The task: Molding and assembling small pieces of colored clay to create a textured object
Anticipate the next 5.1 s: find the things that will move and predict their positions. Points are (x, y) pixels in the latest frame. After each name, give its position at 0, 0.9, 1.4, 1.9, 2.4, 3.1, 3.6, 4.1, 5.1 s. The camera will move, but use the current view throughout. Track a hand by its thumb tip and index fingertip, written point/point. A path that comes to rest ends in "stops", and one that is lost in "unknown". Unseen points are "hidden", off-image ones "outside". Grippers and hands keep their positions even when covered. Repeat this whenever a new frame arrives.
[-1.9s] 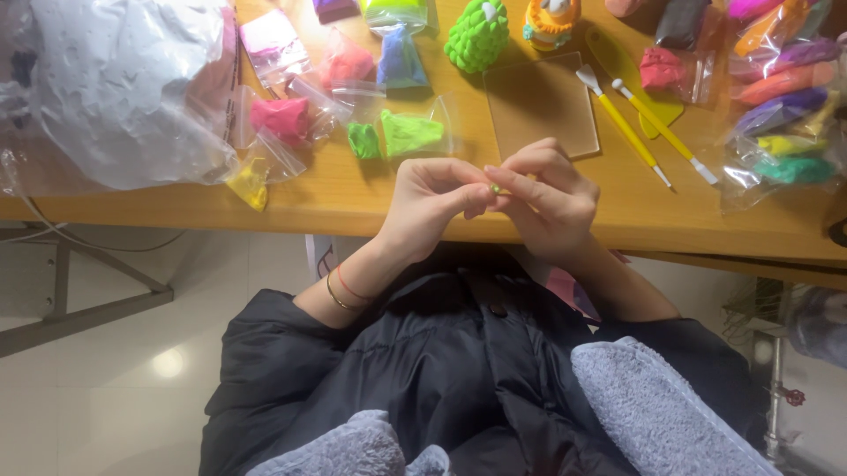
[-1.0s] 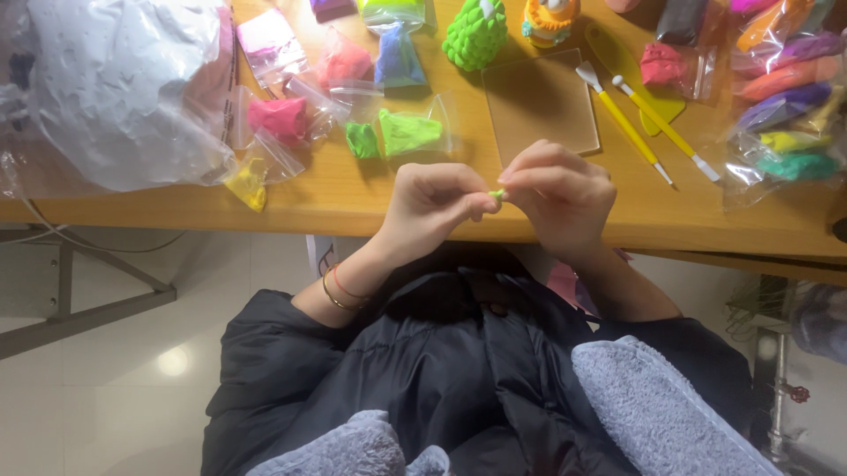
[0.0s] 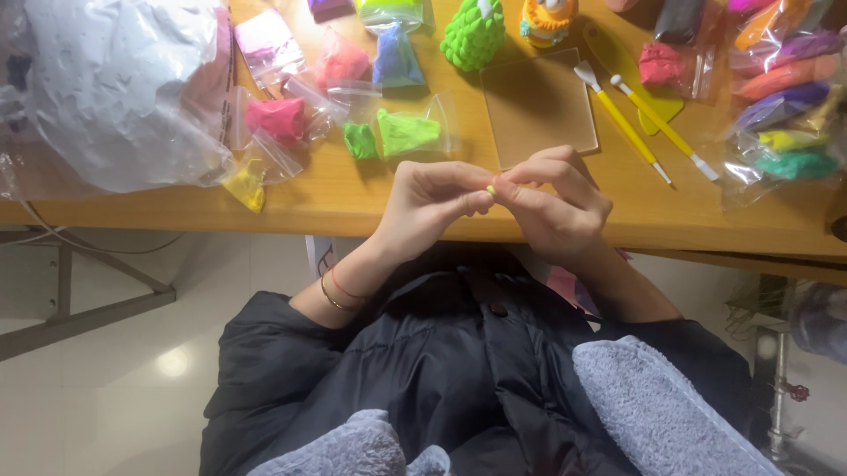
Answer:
small light green clay piece: (491, 190) (505, 202) (506, 200) (506, 198) (506, 196) hidden hidden hidden hidden
left hand: (500, 197)/(501, 188) (507, 196)/(506, 189) (504, 190)/(502, 198) (511, 194)/(513, 178) (506, 186)/(510, 177) (441, 124)/(512, 135) (483, 127)/(532, 115) (487, 105)/(489, 67) (511, 179)/(510, 163)
right hand: (487, 182)/(491, 186) (484, 199)/(497, 188) (497, 196)/(503, 191) (500, 190)/(512, 186) (489, 192)/(500, 180) (465, 196)/(463, 185) (505, 195)/(508, 128) (482, 199)/(483, 162) (502, 176)/(504, 176)

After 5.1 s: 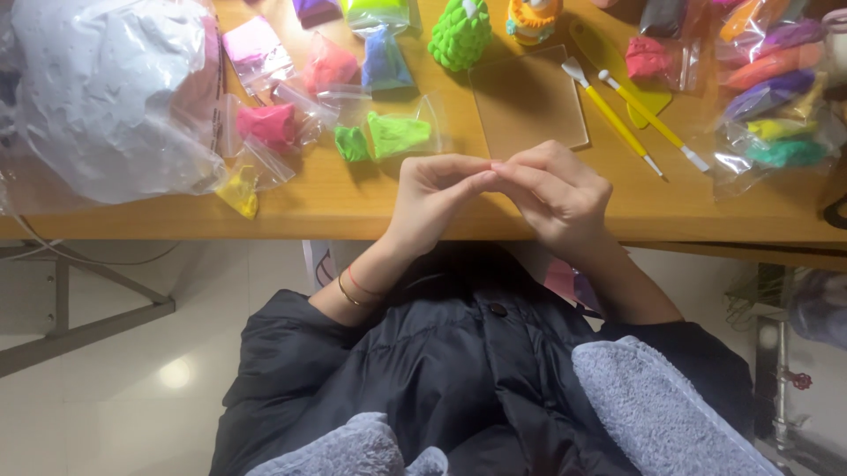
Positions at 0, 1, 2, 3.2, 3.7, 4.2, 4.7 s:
small light green clay piece: hidden (507, 158) (530, 136) hidden (526, 161) hidden hidden
left hand: (501, 175)/(499, 160) (495, 167)/(502, 158) (493, 164)/(498, 153) (539, 171)/(532, 171) (527, 170)/(529, 167) (526, 178)/(532, 172) (523, 189)/(529, 182)
right hand: (491, 172)/(493, 172) (510, 157)/(512, 152) (615, 134)/(625, 120) (530, 172)/(537, 167) (522, 160)/(524, 156) (520, 174)/(525, 175) (513, 184)/(522, 185)

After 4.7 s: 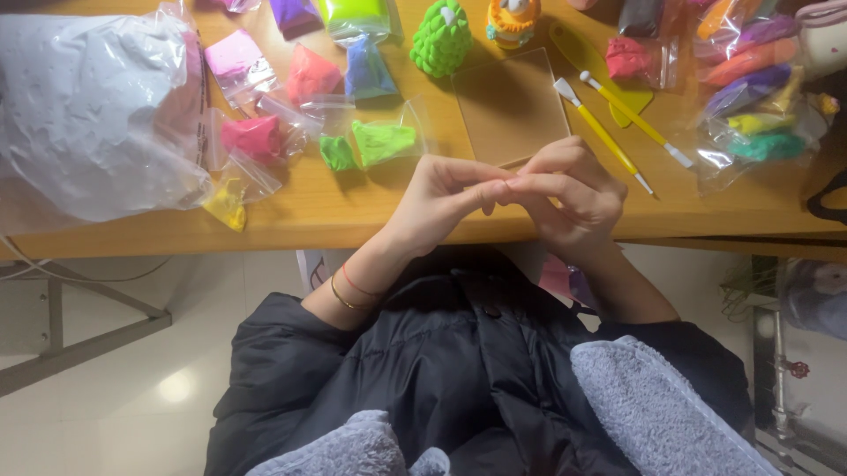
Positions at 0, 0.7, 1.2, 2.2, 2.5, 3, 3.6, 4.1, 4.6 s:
small light green clay piece: hidden hidden hidden (500, 162) (488, 178) hidden hidden (493, 160) hidden
left hand: (510, 188)/(515, 181) (504, 190)/(502, 179) (504, 197)/(506, 188) (500, 166)/(507, 162) (442, 118)/(506, 136) (429, 218)/(450, 94) (439, 117)/(512, 105) (470, 134)/(504, 113) (509, 168)/(506, 156)
right hand: (498, 184)/(507, 184) (493, 180)/(496, 178) (490, 192)/(492, 185) (498, 163)/(503, 156) (484, 181)/(480, 164) (463, 233)/(464, 135) (466, 198)/(464, 170) (485, 167)/(486, 161) (498, 160)/(498, 159)

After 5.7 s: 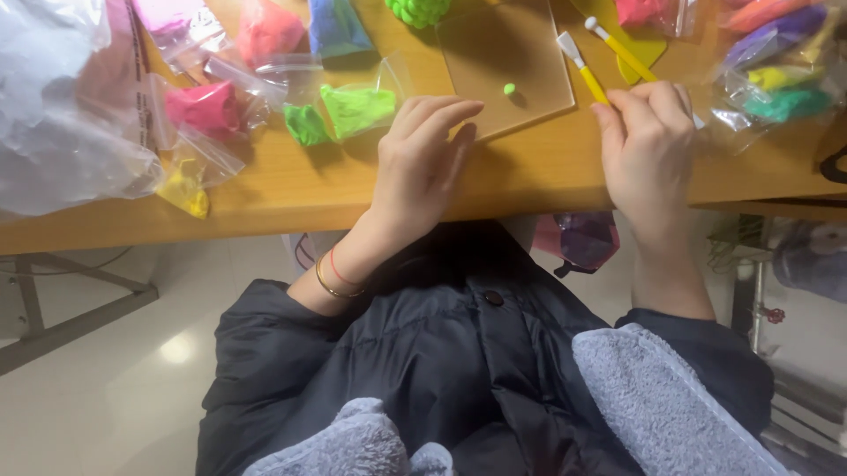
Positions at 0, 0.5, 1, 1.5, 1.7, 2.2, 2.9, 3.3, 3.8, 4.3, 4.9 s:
small light green clay piece: (510, 90) (510, 90) (510, 90) (516, 126) (519, 141) (527, 182) (510, 199) (504, 165) (547, 117) (555, 122) (566, 154)
yellow sculpting tool with white spatula tip: (602, 97) (582, 109) (579, 106) (617, 89) (614, 110) stops
green textured clay tree: (420, 9) (420, 9) (420, 9) (420, 9) (420, 9) (420, 9) (420, 9) (420, 9) outside outside (493, 101)
left hand: (468, 125)/(479, 110) (469, 129)/(477, 110) (470, 114)/(478, 102) (479, 88)/(485, 102) (517, 91)/(517, 107) (527, 173)/(527, 177) (517, 201)/(508, 196) (508, 171)/(501, 160) (439, 13)/outside (437, 4)/outside (469, 92)/(490, 33)
right hand: (598, 106)/(612, 87) (582, 111)/(591, 105) (584, 103)/(587, 103) (616, 88)/(627, 89) (610, 90)/(615, 77) (525, 184)/(540, 168) (506, 193)/(521, 196) (495, 171)/(511, 168) (547, 127)/(553, 109) (554, 136)/(557, 110) (549, 156)/(574, 149)

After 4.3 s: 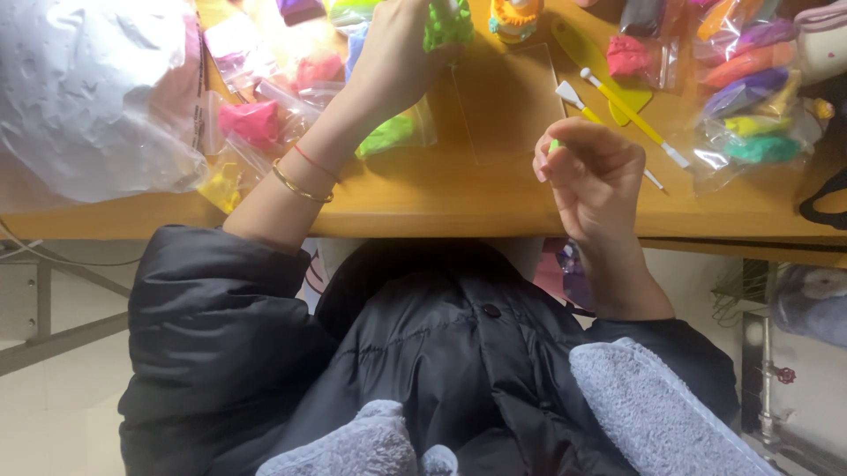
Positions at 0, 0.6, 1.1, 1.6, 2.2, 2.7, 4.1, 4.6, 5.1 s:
small light green clay piece: (553, 145) (562, 169) (539, 177) (539, 184) hidden hidden hidden hidden hidden
green textured clay tree: (446, 24) (496, 98) (501, 143) (505, 149) (502, 153) (501, 144) (453, 27) stops
left hand: (454, 48)/(441, 21) (479, 104)/(498, 63) (489, 156)/(509, 106) (493, 166)/(513, 114) (489, 167)/(513, 125) (491, 164)/(505, 104) (457, 29)/(439, 5) unknown
right hand: (551, 155)/(554, 134) (546, 170)/(568, 164) (526, 189)/(545, 169) (525, 196)/(547, 177) (535, 180)/(540, 183) (549, 175)/(569, 156) (574, 41)/(576, 32) (476, 34)/(486, 20) unknown

